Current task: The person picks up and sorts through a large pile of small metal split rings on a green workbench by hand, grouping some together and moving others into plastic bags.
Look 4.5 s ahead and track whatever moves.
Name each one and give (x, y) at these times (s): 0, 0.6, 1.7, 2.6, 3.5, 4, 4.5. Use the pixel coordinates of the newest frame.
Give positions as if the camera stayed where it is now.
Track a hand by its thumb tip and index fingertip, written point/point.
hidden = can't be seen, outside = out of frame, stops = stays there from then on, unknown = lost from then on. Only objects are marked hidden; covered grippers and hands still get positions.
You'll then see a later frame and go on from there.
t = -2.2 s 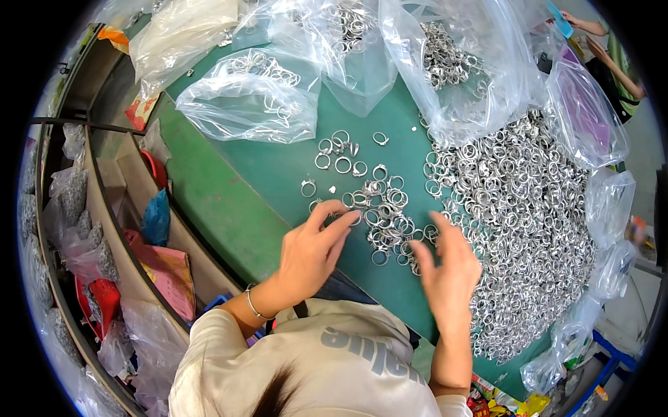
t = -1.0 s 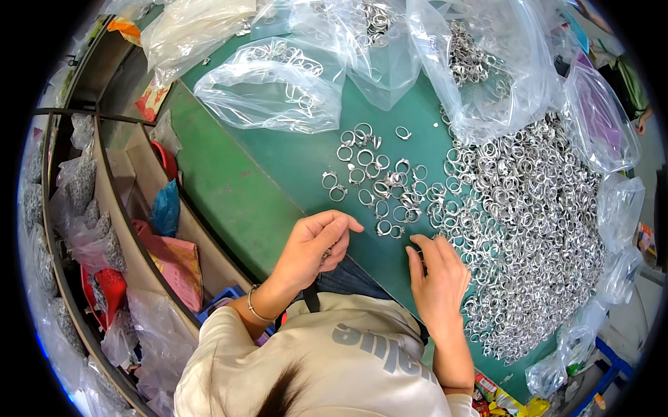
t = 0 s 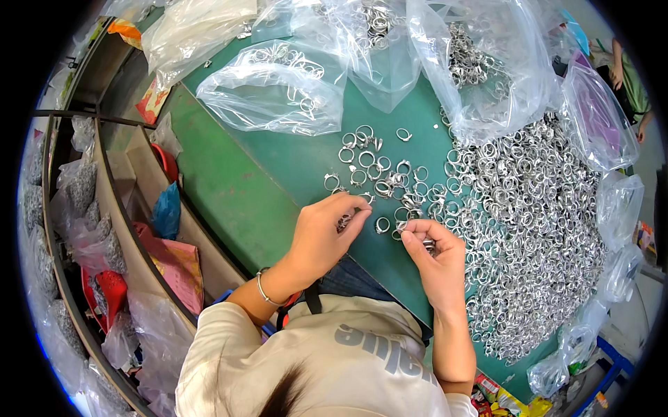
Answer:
handful of silver rings: (344, 221) (354, 238) (411, 187) (439, 219) (445, 224) (450, 217) (436, 218)
handful of silver rings: (428, 245) (434, 252) (433, 289) (458, 264) (461, 259) (447, 260) (446, 261)
left hand: (363, 213)/(365, 203) (346, 195)/(388, 204) (383, 145)/(432, 147) (411, 179)/(458, 172) (425, 211)/(454, 175) (424, 249)/(455, 180) (418, 242)/(443, 178)
right hand: (403, 233)/(402, 230) (418, 244)/(413, 232) (438, 271)/(432, 261) (441, 242)/(445, 239) (444, 243)/(448, 237) (423, 256)/(444, 227) (426, 252)/(447, 238)

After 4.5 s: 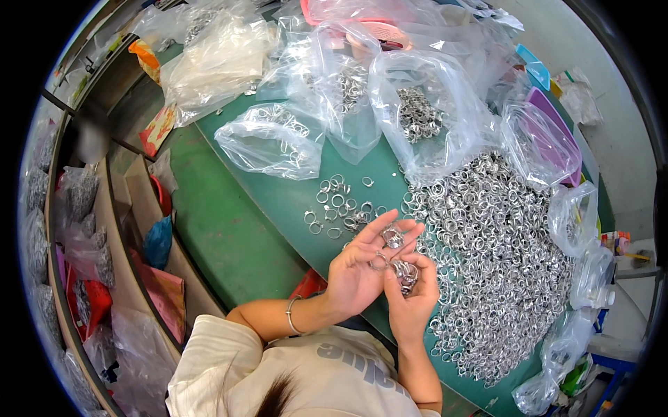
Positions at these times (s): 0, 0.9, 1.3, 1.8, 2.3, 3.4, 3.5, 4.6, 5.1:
handful of silver rings: (391, 239) (360, 246) (362, 252) (395, 249) (415, 185) hidden hidden hidden hidden
handful of silver rings: (404, 275) (594, 310) (593, 280) (558, 303) (499, 331) (433, 311) (438, 312) hidden hidden
left hand: (377, 256)/(397, 209) (358, 232)/(367, 221) (362, 238)/(371, 224) (392, 232)/(410, 221) (401, 153)/(426, 153) (422, 320)/(442, 306) (425, 322)/(446, 308) unknown
right hand: (387, 269)/(404, 257) (591, 298)/(596, 298) (594, 272)/(595, 272) (596, 273)/(598, 268) (497, 333)/(503, 313) (435, 316)/(438, 292) (439, 317)/(442, 295) (452, 362)/(467, 354) (389, 297)/(397, 281)

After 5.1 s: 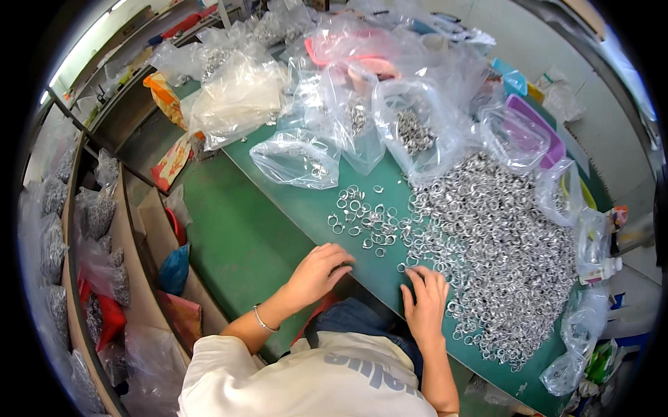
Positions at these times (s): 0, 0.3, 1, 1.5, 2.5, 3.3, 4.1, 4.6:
small bunch of silver rings: hidden hidden hidden hidden hidden hidden (360, 252) (342, 246)
silver ring: (401, 268) (370, 250) (371, 261) stops
left hand: (350, 273)/(355, 262) (356, 264)/(358, 245) (368, 272)/(373, 253) (375, 253)/(379, 242) (366, 254)/(376, 246) (371, 250)/(375, 240) (354, 249)/(356, 250) (345, 228)/(357, 240)
right hand: (405, 290)/(411, 273) (379, 253)/(382, 243) (391, 264)/(399, 255) (421, 248)/(420, 242) (419, 268)/(426, 262) (408, 237)/(412, 223) (421, 206)/(416, 213) (377, 205)/(381, 201)

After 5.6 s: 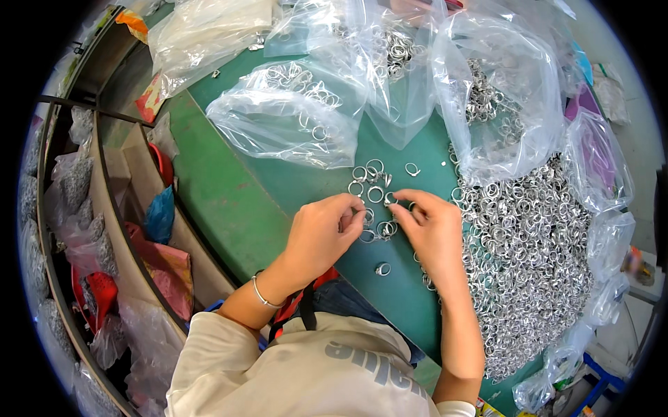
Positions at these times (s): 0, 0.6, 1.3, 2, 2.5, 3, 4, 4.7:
small bunch of silver rings: hidden hidden hidden hidden (322, 245) (366, 282) (340, 234) (353, 246)
small bunch of silver rings: hidden hidden (421, 213) (412, 241) (406, 260) (415, 256) (433, 246) (411, 273)
left hand: (359, 213)/(357, 208) (333, 196)/(332, 190) (343, 220)/(336, 207) (337, 234)/(341, 213) (351, 245)/(356, 225) (369, 246)/(387, 280) (370, 229)/(375, 206) (387, 257)/(394, 234)
right hand: (396, 208)/(402, 201) (378, 225)/(383, 211) (426, 183)/(406, 177) (363, 238)/(367, 227) (378, 252)/(386, 257) (408, 247)/(397, 276) (425, 212)/(409, 218) (403, 234)/(392, 244)

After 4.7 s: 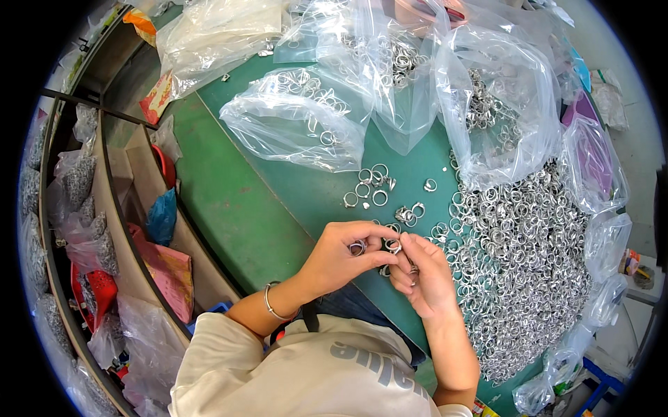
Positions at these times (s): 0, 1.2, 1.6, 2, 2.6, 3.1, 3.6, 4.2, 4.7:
small bunch of silver rings: (358, 247) hidden hidden hidden hidden hidden hidden (326, 246) (340, 271)
small bunch of silver rings: (413, 273) (448, 282) hidden hidden hidden (466, 280) (462, 292) (432, 296) (418, 298)
left hand: (391, 258)/(397, 235) (398, 267)/(409, 256) (351, 235)/(352, 223) (378, 259)/(383, 246) (377, 256)/(382, 250) (386, 252)/(391, 240) (367, 256)/(372, 248) (358, 241)/(359, 234) (377, 278)/(381, 272)
right hand: (405, 235)/(395, 245) (428, 266)/(423, 258) (452, 267)/(443, 255) (405, 269)/(412, 258) (435, 259)/(441, 252) (478, 259)/(470, 270) (448, 269)/(432, 270) (435, 267)/(418, 270) (390, 288)/(391, 265)

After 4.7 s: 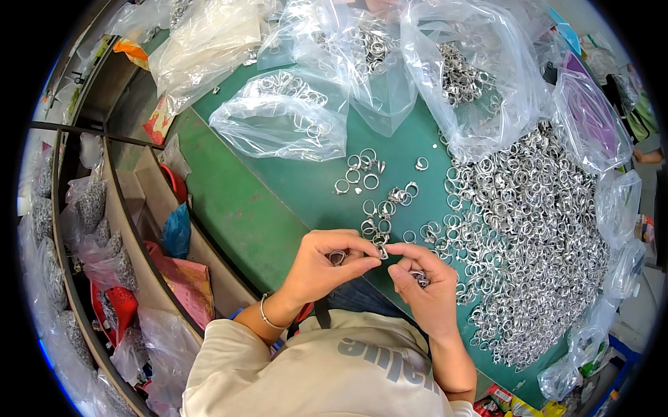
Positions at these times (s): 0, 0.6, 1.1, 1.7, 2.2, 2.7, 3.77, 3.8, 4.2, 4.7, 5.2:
small bunch of silver rings: (336, 256) (336, 258) (335, 257) (328, 246) hidden hidden (401, 272) (401, 272) (404, 271) (409, 271) (418, 282)
small bunch of silver rings: (419, 278) (412, 267) (406, 272) (449, 278) (467, 284) (481, 289) (482, 289) (482, 289) (482, 289) (477, 309) (459, 305)
left hand: (374, 262)/(377, 255) (374, 260)/(376, 252) (371, 258)/(372, 249) (358, 237)/(360, 230) (371, 245)/(371, 233) (409, 273)/(417, 258) (416, 261)/(415, 273) (415, 264)/(415, 270) (418, 261)/(421, 253) (412, 251)/(416, 266) (439, 297)/(447, 284)
right hand: (389, 270)/(387, 247) (434, 246)/(401, 235) (429, 266)/(397, 235) (453, 256)/(431, 243) (419, 248)/(420, 240) (506, 267)/(495, 276) (448, 256)/(451, 252) (450, 258)/(454, 255) (470, 271)/(471, 271) (477, 283)/(471, 282) (442, 300)/(445, 297)

